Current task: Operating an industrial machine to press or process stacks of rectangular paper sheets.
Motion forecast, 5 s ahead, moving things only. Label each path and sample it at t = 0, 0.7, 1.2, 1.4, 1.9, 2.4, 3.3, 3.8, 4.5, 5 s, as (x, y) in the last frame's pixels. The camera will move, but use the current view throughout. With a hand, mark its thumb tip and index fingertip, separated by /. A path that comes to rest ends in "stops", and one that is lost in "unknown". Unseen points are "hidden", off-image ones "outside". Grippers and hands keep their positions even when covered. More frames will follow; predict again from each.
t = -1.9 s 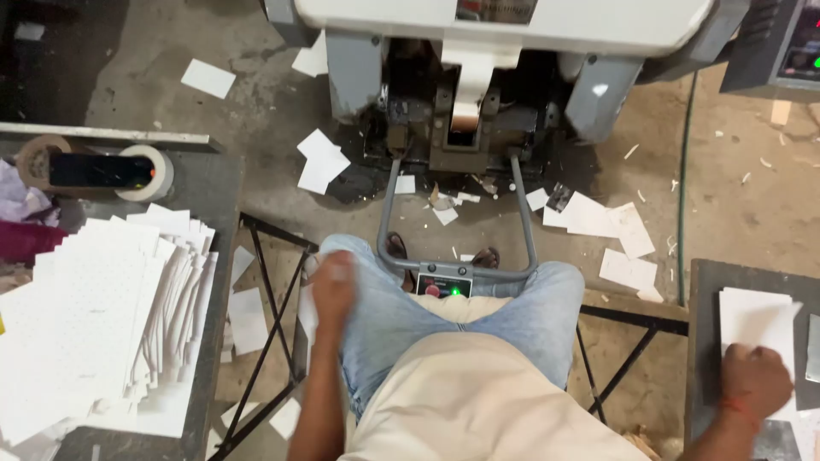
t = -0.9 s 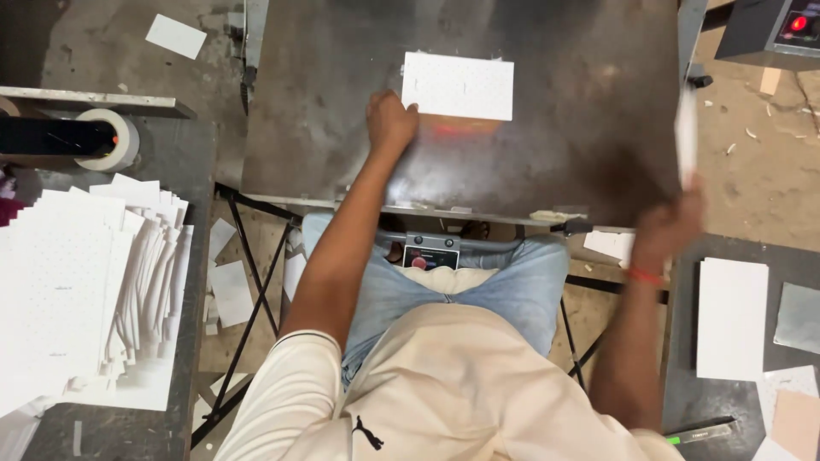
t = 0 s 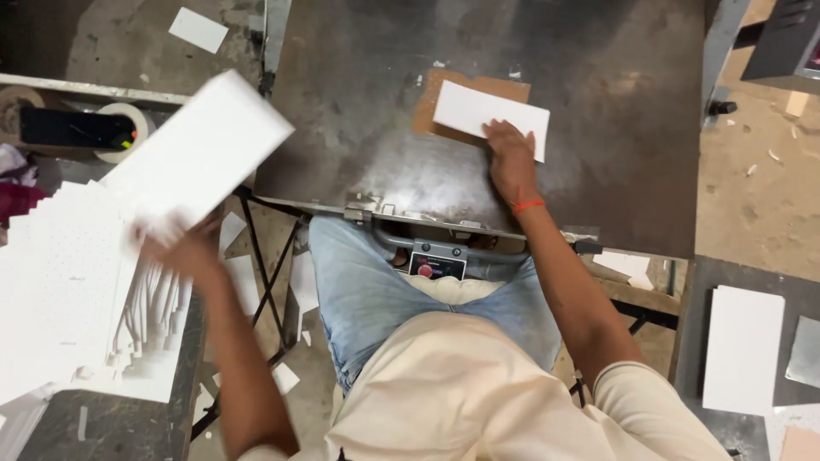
white rectangular paper sheet: (199, 156) (84, 285) (84, 285) (84, 285) (84, 285) (84, 285) (84, 285) (84, 285) (84, 285) hidden
white rectangular paper sheet: (492, 120) (468, 100) (471, 91) (478, 93) hidden hidden hidden (471, 100) (317, 130) (85, 291)
white rectangular paper sheet: (743, 350) (743, 350) (743, 350) (743, 350) (743, 350) (743, 350) (744, 357) (730, 212) (500, 128) (467, 114)
left hand: (174, 219)/(135, 226) (131, 314)/(133, 310) (213, 293)/(219, 303) (268, 281)/(268, 277) (319, 276)/(317, 272) (393, 245)/(394, 239) (414, 248)/(417, 249) (422, 95)/(417, 102) (262, 172)/(235, 162) (98, 352)/(73, 353)
right hand: (504, 148)/(486, 127) (470, 130)/(460, 114) (469, 113)/(469, 106) (473, 110)/(473, 101) (654, 253)/(656, 235) (700, 344)/(723, 366) (715, 370)/(717, 378) (716, 245)/(701, 249) (513, 163)/(498, 140) (472, 142)/(462, 131)

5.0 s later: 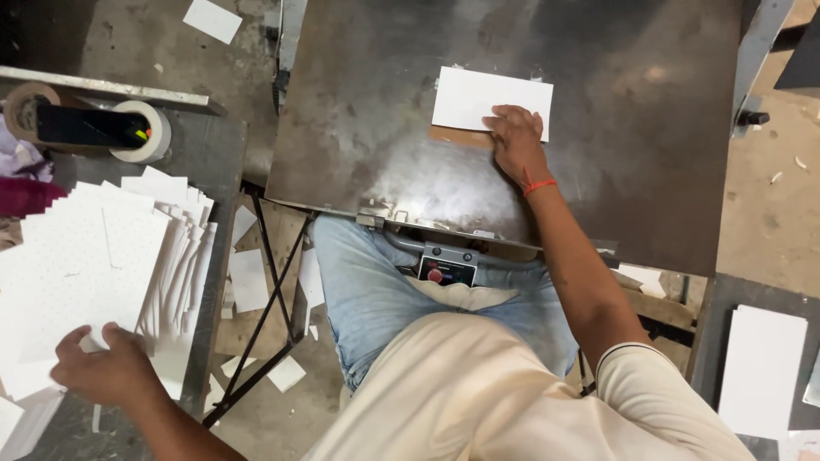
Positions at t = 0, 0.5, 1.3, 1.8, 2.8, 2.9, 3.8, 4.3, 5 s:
white rectangular paper sheet: (493, 105) (498, 93) (485, 4) hidden hidden hidden (494, 96) (494, 94) (99, 262)
white rectangular paper sheet: (762, 371) (762, 371) (762, 371) (762, 371) (775, 387) (780, 392) (741, 228) (568, 128) (504, 96)
left hand: (112, 333)/(87, 332) (132, 302)/(103, 296) (294, 237)/(294, 238) (165, 268)/(147, 259) (451, 243)/(451, 237) (473, 204)/(472, 198) (462, 90)/(426, 74) (444, 83)/(438, 85) (94, 322)/(41, 322)
right hand: (495, 134)/(485, 123) (489, 123)/(498, 113) (735, 223)/(747, 220) (723, 357)/(739, 380) (714, 356)/(736, 361) (724, 362)/(742, 363) (718, 246)/(717, 232) (534, 143)/(530, 126) (485, 127)/(475, 111)

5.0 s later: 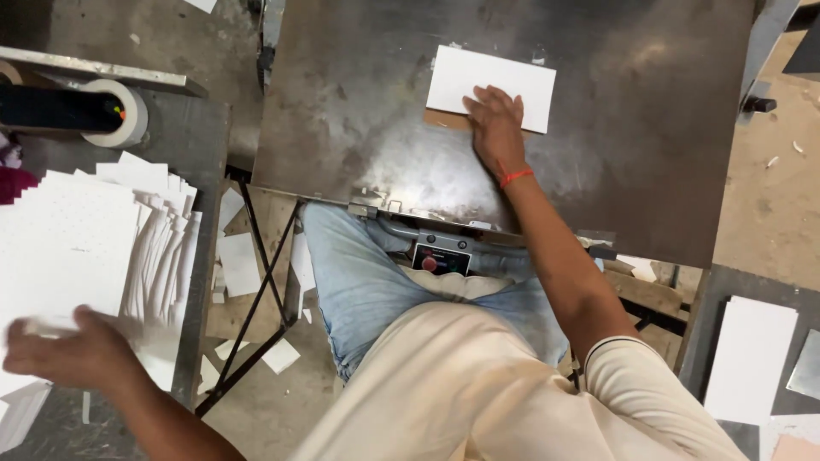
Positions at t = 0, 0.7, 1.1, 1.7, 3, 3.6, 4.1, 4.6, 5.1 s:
white rectangular paper sheet: (74, 262) (69, 279) (69, 279) (69, 279) (69, 279) (69, 279) hidden hidden hidden
white rectangular paper sheet: (492, 90) (496, 66) hidden hidden (486, 93) (485, 87) (45, 255) (65, 270) (65, 270)
white rectangular paper sheet: (750, 361) (750, 361) (750, 361) (750, 361) (763, 385) (786, 327) (493, 94) (488, 85) (483, 82)
left hand: (70, 326)/(12, 328) (118, 324)/(107, 316) (116, 318)/(98, 317) (140, 285)/(108, 282) (426, 77)/(425, 74) (433, 84)/(420, 80) (41, 303)/outside (119, 285)/(95, 281) (117, 289)/(87, 284)
right hand: (474, 119)/(464, 102) (487, 93)/(506, 74) unknown

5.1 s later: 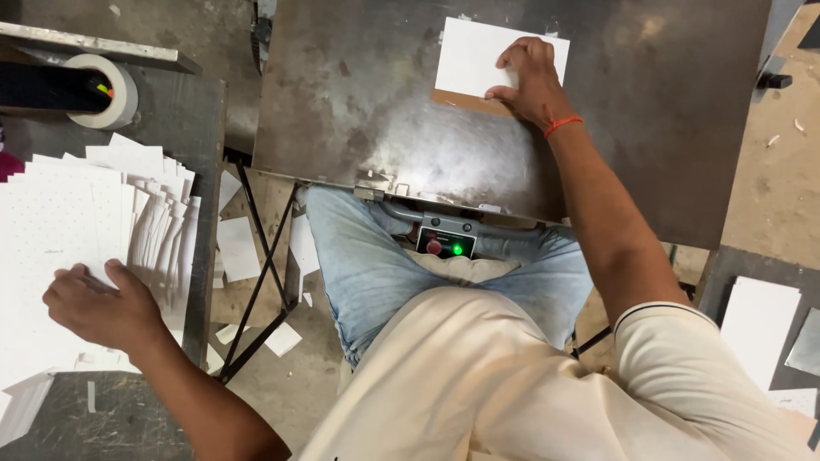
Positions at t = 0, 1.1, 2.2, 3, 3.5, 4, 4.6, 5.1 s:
white rectangular paper sheet: (502, 63) hidden outside (490, 67) (59, 257) (67, 264) stops
white rectangular paper sheet: (758, 333) (758, 333) (759, 363) (766, 225) (504, 80) (501, 66) (497, 66) (536, 41)
left hand: (118, 281)/(87, 275) (134, 251)/(95, 251) (446, 74)/(449, 77) (429, 56)/(418, 56) (59, 311)/(9, 319) (111, 266)/(98, 263) (121, 256)/(105, 263) (154, 252)/(111, 254)
right hand: (487, 102)/(503, 69) (708, 302)/(754, 326) (707, 343)/(718, 348) (725, 246)/(722, 229) (487, 111)/(476, 96) (485, 99)/(477, 85) (489, 99)/(501, 73) (516, 133)/(521, 117)

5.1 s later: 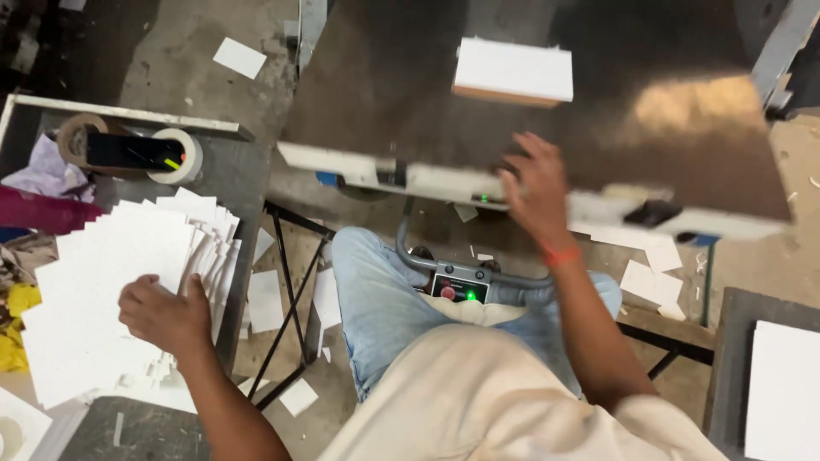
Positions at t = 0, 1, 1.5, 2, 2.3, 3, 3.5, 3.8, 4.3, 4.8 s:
white rectangular paper sheet: (514, 70) (514, 70) (514, 70) (514, 70) (506, 129) (184, 190) (123, 288) stops
white rectangular paper sheet: (784, 391) (781, 370) (791, 411) (790, 390) (786, 390) (545, 161) (499, 118) (503, 117) (500, 115) (530, 11)
left hand: (193, 286)/(157, 287) (178, 310)/(138, 315) (382, 234)/(379, 224) (439, 94)/(442, 93) (434, 110)/(430, 114) (158, 245)/(138, 249) (131, 344)/(121, 337) (156, 320)/(150, 308) (162, 321)/(151, 316) (180, 314)/(149, 320)
right hand: (514, 171)/(517, 157) (743, 346)/(772, 358) (746, 401)/(765, 405) (752, 384)/(776, 384) (748, 385)/(760, 388) (538, 184)/(527, 168) (489, 147)/(481, 133) (492, 147)/(485, 130) (492, 142)/(504, 122) (547, 131)/(551, 118)

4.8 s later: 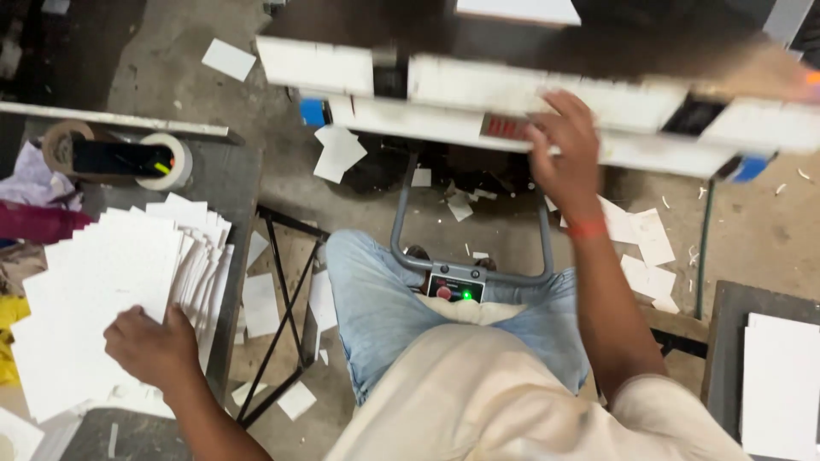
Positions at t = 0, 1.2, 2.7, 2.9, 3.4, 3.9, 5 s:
white rectangular paper sheet: (518, 9) hidden (314, 151) (135, 227) (126, 291) stops
white rectangular paper sheet: (782, 387) (788, 398) (625, 175) (515, 141) (486, 112) (488, 106) hidden
left hand: (174, 315)/(143, 321) (382, 265)/(383, 258) (279, 197)/(274, 200) (128, 298)/(107, 307) (151, 319)/(125, 314) (179, 291)/(148, 284) (165, 312)/(130, 317)
right hand: (537, 128)/(541, 115) (735, 387)/(747, 392) (618, 211)/(613, 192) (514, 172)/(501, 156) (486, 143)/(477, 132) (489, 134)/(490, 118) (765, 292)/(789, 317)

